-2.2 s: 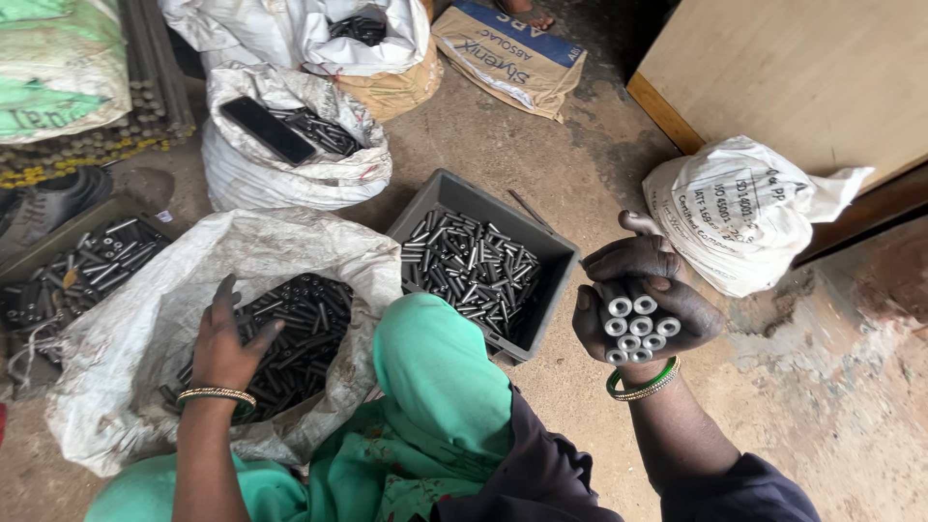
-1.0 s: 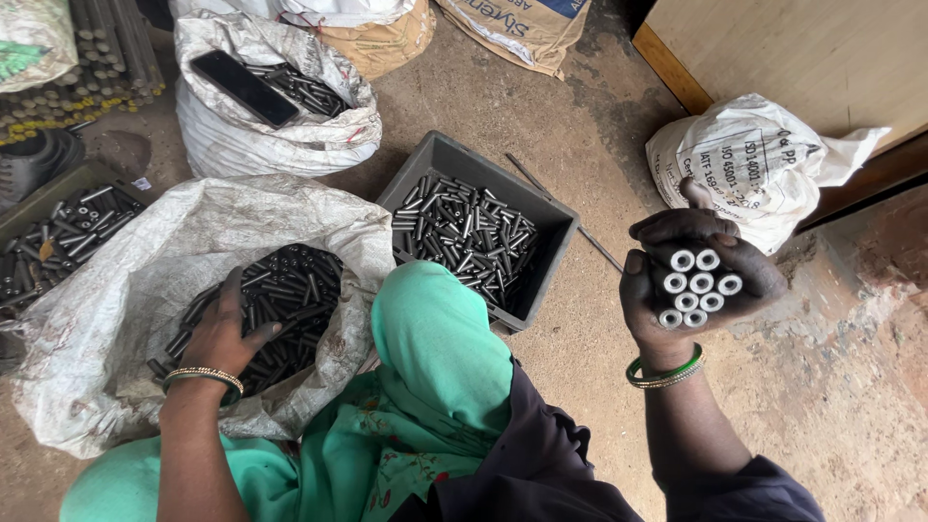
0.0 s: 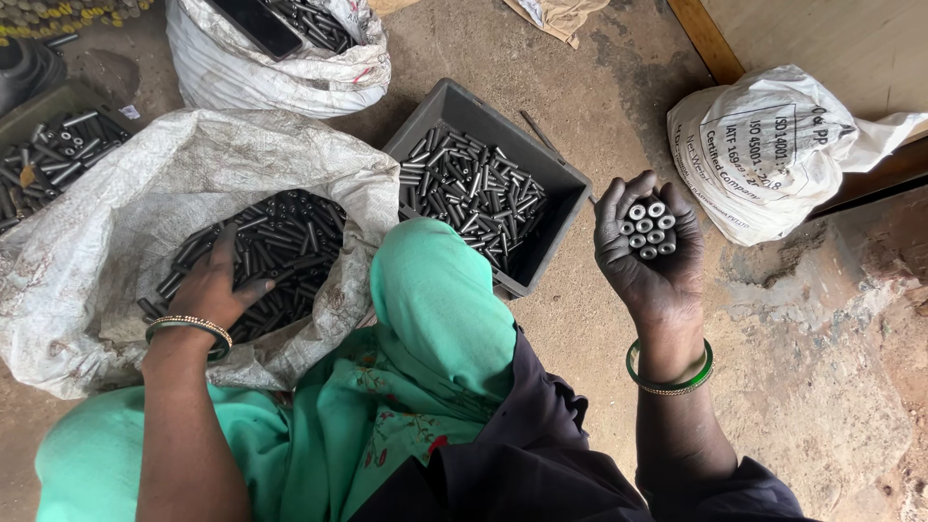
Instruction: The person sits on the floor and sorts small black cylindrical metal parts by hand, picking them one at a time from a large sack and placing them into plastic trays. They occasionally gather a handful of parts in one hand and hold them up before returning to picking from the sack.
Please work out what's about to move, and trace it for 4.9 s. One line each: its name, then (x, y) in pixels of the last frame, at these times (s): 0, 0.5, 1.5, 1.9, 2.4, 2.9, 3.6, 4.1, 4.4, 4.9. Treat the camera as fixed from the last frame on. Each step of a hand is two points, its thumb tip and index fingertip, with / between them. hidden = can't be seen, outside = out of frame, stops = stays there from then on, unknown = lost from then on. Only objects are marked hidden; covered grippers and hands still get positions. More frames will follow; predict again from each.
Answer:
handful of hollow metal cylinders: (648, 229) (647, 231) (640, 233) (581, 198) hidden hidden hidden hidden hidden hidden
right hand: (675, 186)/(672, 186) (670, 192)/(661, 185) (658, 195)/(652, 192) (581, 163)/(587, 161) (408, 80)/(400, 65) (321, 158)/(312, 134) (342, 164)/(337, 144) (335, 176)/(327, 158) (329, 188)/(320, 168) (311, 187)/(304, 169)

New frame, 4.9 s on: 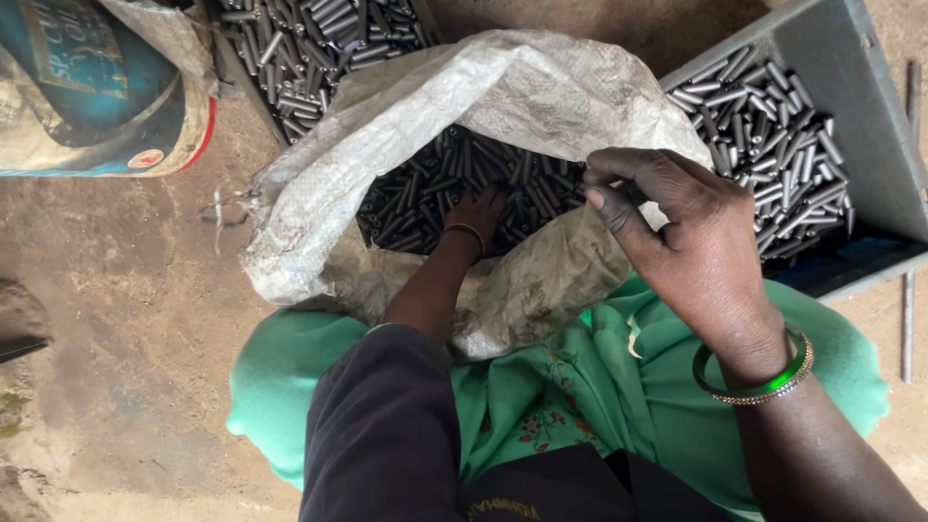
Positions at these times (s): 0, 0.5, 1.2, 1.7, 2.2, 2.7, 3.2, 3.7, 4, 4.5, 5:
handful of hollow metal cylinders: hidden hidden hidden hidden hidden (436, 204) (508, 145) (540, 141) (523, 156) (526, 158) (530, 160)
left hand: (492, 249)/(503, 191) (467, 244)/(490, 201) (475, 243)/(476, 203) (474, 246)/(468, 213) (470, 222)/(456, 200) (441, 176)/(447, 177) (522, 126)/(484, 119) (547, 169)/(505, 101) (494, 179)/(470, 110) (534, 163)/(555, 92) (430, 123)/(491, 111)
right hand: (592, 195)/(596, 165) (563, 201)/(568, 167) (565, 184)/(571, 154) (483, 251)/(486, 217) (478, 214)/(483, 188) (488, 156)/(475, 155) (534, 119)/(490, 130) (555, 92)/(508, 100) (555, 92)/(520, 113) (554, 100)/(508, 105) (488, 184)/(527, 122)

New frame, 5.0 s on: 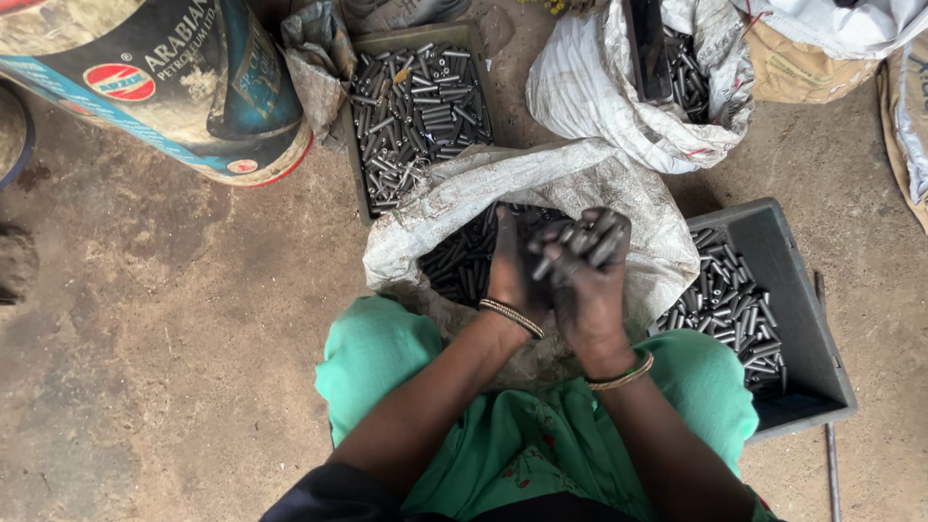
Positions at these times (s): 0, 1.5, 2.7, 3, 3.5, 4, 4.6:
handful of hollow metal cylinders: (580, 242) (859, 393) outside outside outside outside outside
left hand: (498, 208)/(540, 215) (516, 182)/(531, 172) (465, 179)/(462, 172) (468, 185)/(460, 173) (462, 188)/(451, 171) (450, 184)/(447, 173) (452, 186)/(448, 175)
right hand: (548, 250)/(582, 218) (860, 375)/(924, 381) outside outside outside outside outside

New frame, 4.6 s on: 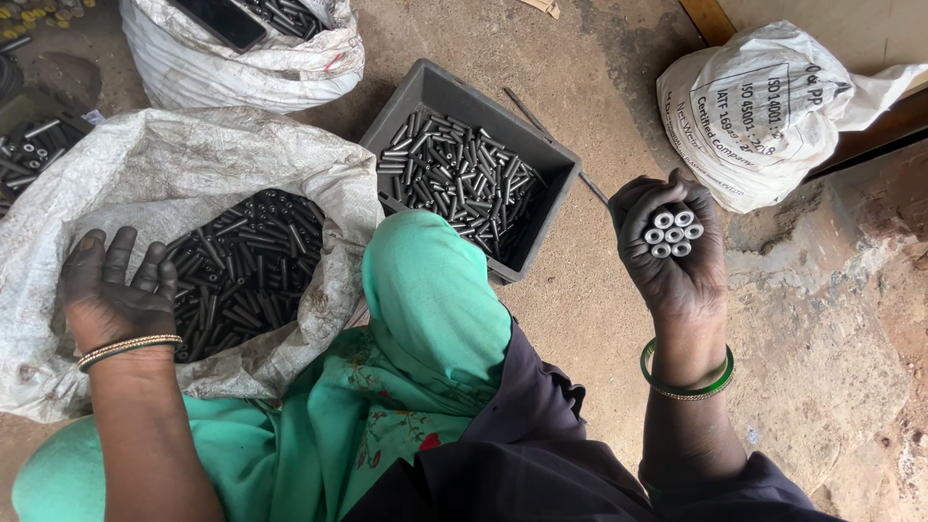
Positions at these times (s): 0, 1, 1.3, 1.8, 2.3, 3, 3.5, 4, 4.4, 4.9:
handful of hollow metal cylinders: (671, 233) (590, 194) (507, 167) hidden hidden hidden hidden hidden hidden hidden
left hand: (92, 242)/(96, 235) (100, 248)/(105, 239) (95, 250)/(110, 241) (87, 269)/(103, 261) (253, 261)/(208, 264) (295, 282)/(270, 280) (302, 272)/(267, 262) (312, 297)/(278, 282) (302, 293)/(276, 276) (301, 294)/(282, 279)
right hand: (684, 174)/(672, 186) (604, 155)/(603, 160) (577, 95)/(567, 106) (245, 233)/(221, 201) (286, 164)/(272, 136) (305, 140)/(299, 132) (324, 137)/(316, 129) (330, 139)/(323, 131) (330, 140)/(322, 132) (318, 155)/(311, 144)

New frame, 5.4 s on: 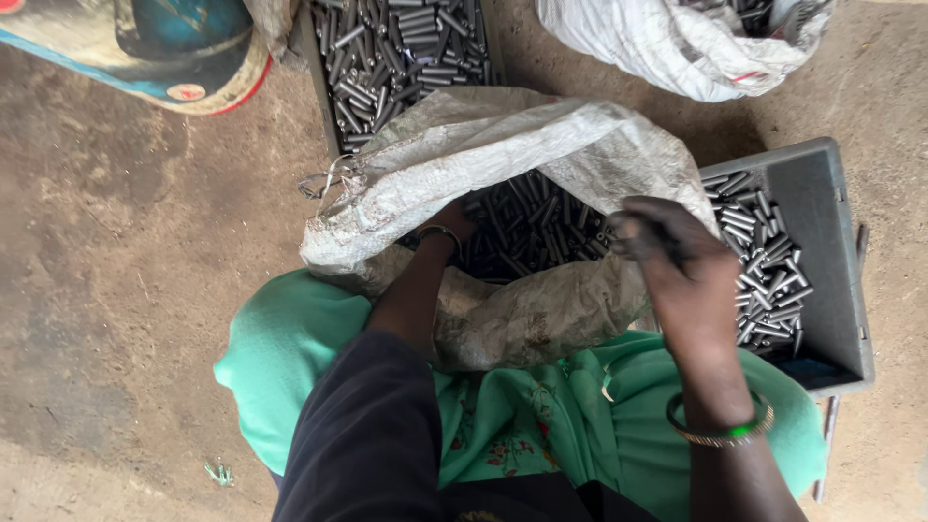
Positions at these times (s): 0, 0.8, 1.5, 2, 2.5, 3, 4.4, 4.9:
handful of hollow metal cylinders: hidden (525, 196) (521, 213) (526, 228) (532, 242) (557, 217) (573, 214) (558, 236)
left hand: (482, 223)/(469, 194) (535, 217)/(526, 160) (505, 137)/(519, 148) (554, 134)/(548, 114) (569, 160)/(535, 202) (551, 284)/(568, 143) (565, 279)/(582, 176) (550, 291)/(592, 168)
right hand: (630, 227)/(625, 209) (551, 167)/(524, 166) (554, 153)/(527, 177) (536, 181)/(498, 180) (537, 198)/(525, 195) (562, 185)/(561, 170) (571, 196)/(570, 178) (554, 219)/(551, 191)

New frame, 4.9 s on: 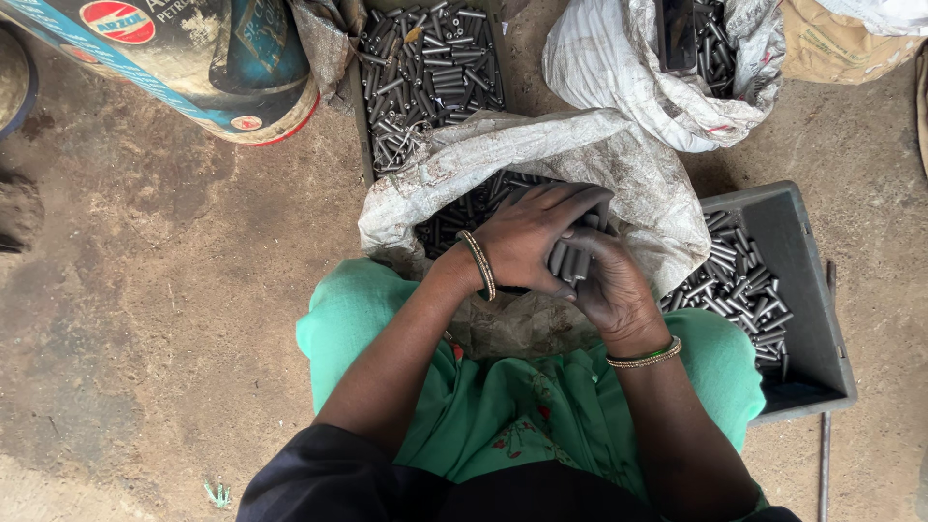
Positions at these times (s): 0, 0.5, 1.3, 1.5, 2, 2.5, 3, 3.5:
handful of hollow metal cylinders: (576, 249) (565, 261) (530, 243) (525, 252) (521, 266) (571, 262) (684, 292) outside
left hand: (568, 299)/(606, 191) (552, 297)/(580, 200) (517, 276)/(546, 194) (518, 277)/(551, 194) (514, 298)/(557, 219) (558, 302)/(602, 224) (576, 284)/(599, 176) (517, 229)/(527, 170)
right hand: (573, 234)/(568, 214) (567, 237)/(556, 244) (530, 232)/(528, 216) (526, 232)/(516, 224) (524, 242)/(515, 234) (562, 255)/(561, 237) (712, 272)/(709, 264) outside

